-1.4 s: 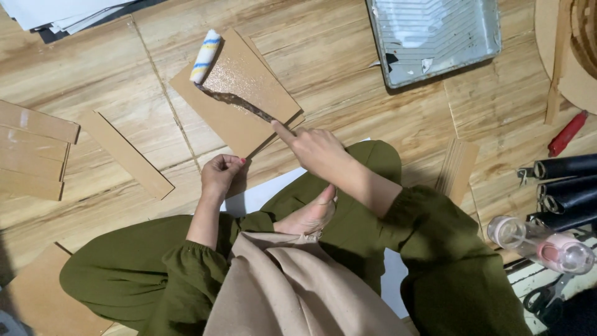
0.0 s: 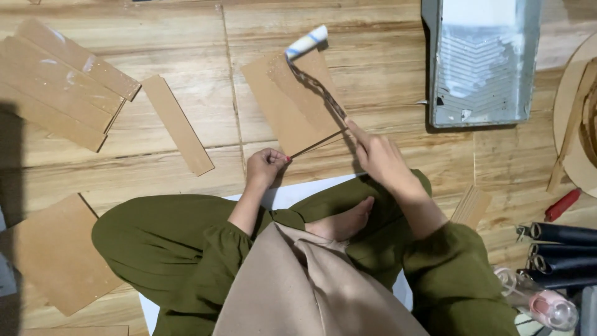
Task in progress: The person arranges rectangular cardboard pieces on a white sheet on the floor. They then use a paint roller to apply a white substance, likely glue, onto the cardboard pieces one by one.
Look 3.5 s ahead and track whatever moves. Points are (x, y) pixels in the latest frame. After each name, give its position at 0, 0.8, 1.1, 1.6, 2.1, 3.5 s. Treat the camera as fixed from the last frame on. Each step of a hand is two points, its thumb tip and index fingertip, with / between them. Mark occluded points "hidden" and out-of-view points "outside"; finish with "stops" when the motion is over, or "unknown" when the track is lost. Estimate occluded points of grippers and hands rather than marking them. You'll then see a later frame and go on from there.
small paint roller with striped white sleeve: (312, 84) (275, 96) (302, 139) (294, 144) (284, 141) (322, 180)
left hand: (287, 161)/(286, 160) (289, 159)/(286, 159) (289, 159)/(286, 160) (246, 147)/(250, 139) (233, 148)/(231, 138) (236, 146)/(233, 136)
right hand: (361, 147)/(348, 125) (332, 155)/(314, 132) (366, 204)/(350, 177) (359, 210)/(342, 184) (349, 200)/(330, 178) (379, 257)/(365, 229)

